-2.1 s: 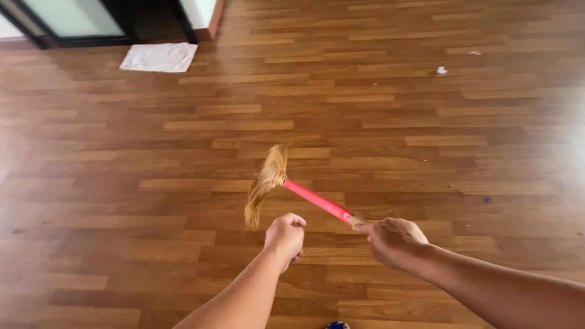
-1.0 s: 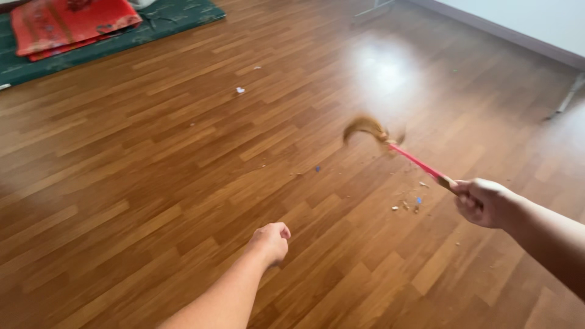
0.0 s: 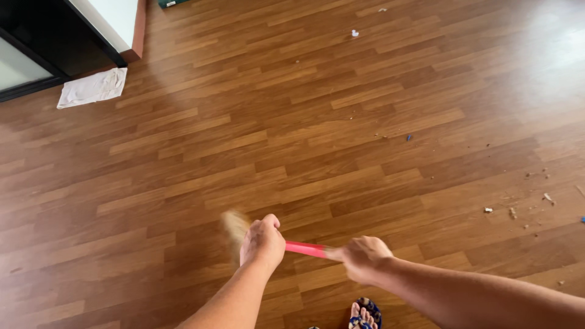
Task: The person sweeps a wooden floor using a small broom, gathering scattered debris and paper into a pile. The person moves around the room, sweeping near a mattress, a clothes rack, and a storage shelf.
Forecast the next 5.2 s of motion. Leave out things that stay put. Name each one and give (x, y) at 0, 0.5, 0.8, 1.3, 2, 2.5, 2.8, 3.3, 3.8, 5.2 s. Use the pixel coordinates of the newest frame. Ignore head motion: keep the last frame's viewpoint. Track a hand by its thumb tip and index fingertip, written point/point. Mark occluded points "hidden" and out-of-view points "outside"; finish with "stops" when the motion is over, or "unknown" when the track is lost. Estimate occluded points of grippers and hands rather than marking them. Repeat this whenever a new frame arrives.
grass broom with red handle: (291, 247) (497, 172) (392, 157) (508, 208) (304, 94) (383, 135) (454, 96) (293, 54) (431, 89) (319, 51)
left hand: (272, 229)/(276, 226) (310, 220)/(315, 218) (340, 204)/(346, 202) (332, 197)/(340, 196) (302, 148)/(306, 148) (265, 143)/(270, 143) (290, 124)/(295, 125) (278, 108)/(281, 109) (301, 86)/(306, 85) (256, 65)/(262, 64)
right hand: (356, 261)/(326, 250) (557, 220)/(540, 206) (503, 228)/(480, 207) (560, 229)/(559, 230) (380, 112)/(371, 111) (419, 144)/(418, 145) (501, 121)/(500, 119) (353, 69)/(347, 73) (456, 93)/(460, 100) (354, 50)/(348, 56)

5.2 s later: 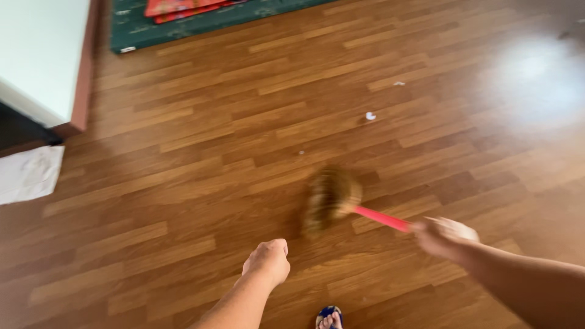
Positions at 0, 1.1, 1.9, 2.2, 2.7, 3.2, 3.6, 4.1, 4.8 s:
grass broom with red handle: (360, 210) (421, 177) (388, 64) (314, 56) (307, 76) (503, 112) (383, 52) (430, 114) (418, 62)
crumpled white paper piece: (370, 116) (370, 116) (370, 116) (370, 116) (370, 116) (551, 118) outside stops
left hand: (274, 265)/(283, 258) (343, 193)/(349, 193) (437, 110)/(441, 130) (376, 111)/(372, 122) (303, 105)/(306, 105) (337, 103)/(341, 103) (356, 93)/(360, 93) (351, 97)/(355, 98) (406, 83)/(408, 85)
right hand: (424, 232)/(408, 228) (483, 198)/(470, 199) (478, 114)/(471, 106) (385, 126)/(385, 118) (352, 99)/(344, 97) (544, 136)/(537, 136) (446, 92)/(432, 87) (471, 132)/(471, 139) (479, 106)/(466, 104)

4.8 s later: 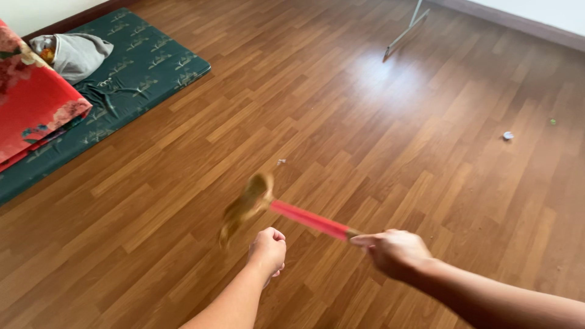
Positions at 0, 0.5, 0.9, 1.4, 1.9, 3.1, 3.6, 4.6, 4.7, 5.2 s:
grass broom with red handle: (282, 208) (436, 226) (334, 165) (182, 205) (362, 159) (374, 108) (165, 105) (247, 77) (217, 75) (174, 105)
small thin paper scrap: (282, 162) (282, 162) (282, 162) (282, 162) (282, 162) (401, 140) (374, 112) stops
left hand: (280, 242)/(284, 244) (275, 253)/(279, 254) (265, 240)/(265, 237) (181, 228)/(180, 225) (189, 218)/(191, 219) (221, 162)/(225, 162) (177, 165)/(182, 164) (144, 152)/(151, 150) (144, 149)/(151, 146) (154, 131)/(160, 130)
right hand: (367, 246)/(354, 240) (485, 247)/(478, 244) (412, 201)/(398, 191) (248, 207)/(239, 207) (393, 174)/(392, 172) (398, 125)/(400, 122) (238, 113)/(230, 112) (284, 79)/(281, 79) (264, 78)/(260, 77) (221, 97)/(217, 102)

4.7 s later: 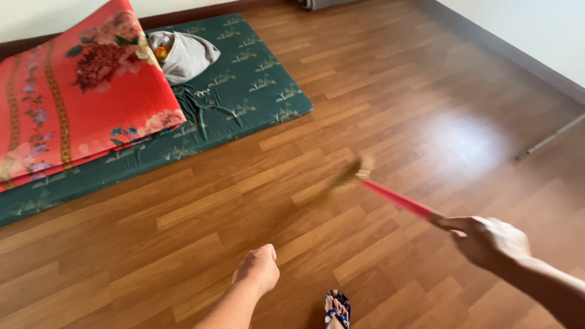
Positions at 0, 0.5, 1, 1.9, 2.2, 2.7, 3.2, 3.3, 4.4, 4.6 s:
grass broom with red handle: (373, 186) (303, 199) (477, 176) (225, 153) (264, 152) (389, 114) (362, 138) (417, 150) (491, 137) (466, 99)
left hand: (262, 267)/(271, 263) (277, 238)/(282, 235) (356, 188)/(362, 181) (253, 166)/(249, 164) (287, 180)/(281, 174) (348, 148)/(351, 142) (360, 147)/(353, 164) (394, 161)/(392, 161) (435, 150)/(430, 152) (438, 125)/(428, 123)
right hand: (453, 232)/(438, 219) (366, 213)/(356, 213) (513, 198)/(509, 200) (339, 137)/(326, 130) (369, 144)/(361, 139) (387, 131)/(381, 125) (437, 134)/(431, 130) (441, 133)/(435, 129) (448, 145)/(441, 147) (427, 135)/(425, 136)

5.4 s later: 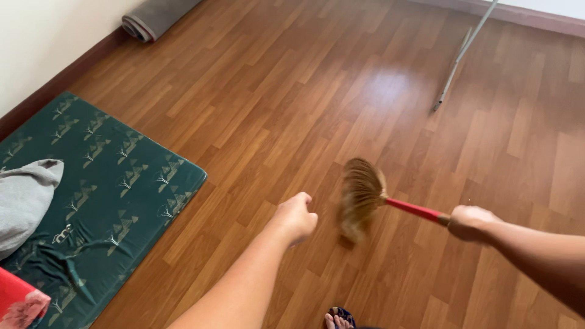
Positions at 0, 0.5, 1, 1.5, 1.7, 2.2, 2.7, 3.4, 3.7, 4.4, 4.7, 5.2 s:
grass broom with red handle: (391, 202) (330, 188) (486, 207) (354, 178) (395, 222) (378, 129) (226, 147) (244, 85) (181, 108) (379, 83) (303, 46) (184, 81)
left hand: (312, 215)/(308, 197) (325, 209)/(323, 198) (326, 214)/(327, 204) (332, 210)/(339, 198) (309, 219)/(316, 207) (262, 197)/(270, 188) (189, 192)/(198, 182) (194, 147)/(202, 139) (182, 138)/(188, 132) (224, 94)/(230, 92) (214, 91)/(221, 88) (169, 95)/(175, 94)
right hand: (445, 221)/(459, 227) (412, 219)/(397, 210) (545, 236)/(536, 233) (445, 228)/(431, 219) (471, 250)/(474, 256) (448, 188)/(449, 180) (277, 161)/(272, 164) (303, 106)/(299, 102) (231, 102)/(222, 106) (398, 81)/(398, 84) (332, 58)/(330, 59) (229, 76)/(221, 80)

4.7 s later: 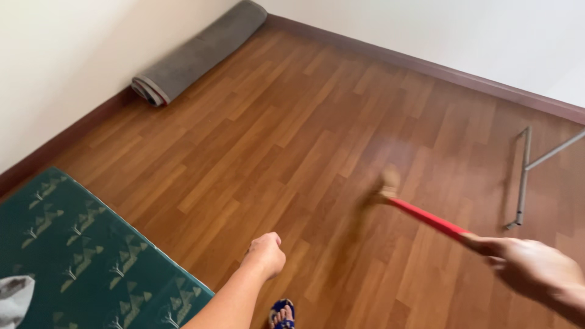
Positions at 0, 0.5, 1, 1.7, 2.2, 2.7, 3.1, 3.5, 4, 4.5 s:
grass broom with red handle: (400, 204) (224, 223) (256, 152) (304, 137) (214, 86) (215, 120) (293, 69) (198, 58) (318, 90) (298, 39)
left hand: (272, 255)/(279, 243) (203, 249)/(209, 239) (194, 217)/(201, 210) (182, 154)/(186, 145) (184, 136)/(187, 128) (146, 136)/(151, 133) (177, 107)/(182, 104) (181, 96)/(186, 93) (209, 82)/(215, 82) (232, 60)/(239, 59)
right hand: (460, 245)/(448, 236) (288, 225)/(274, 224) (304, 169)/(297, 167) (341, 134)/(335, 136) (276, 99)/(271, 99) (257, 119)/(254, 123) (314, 82)/(315, 87) (245, 70)/(242, 75) (335, 94)/(341, 100) (326, 60)/(323, 57)

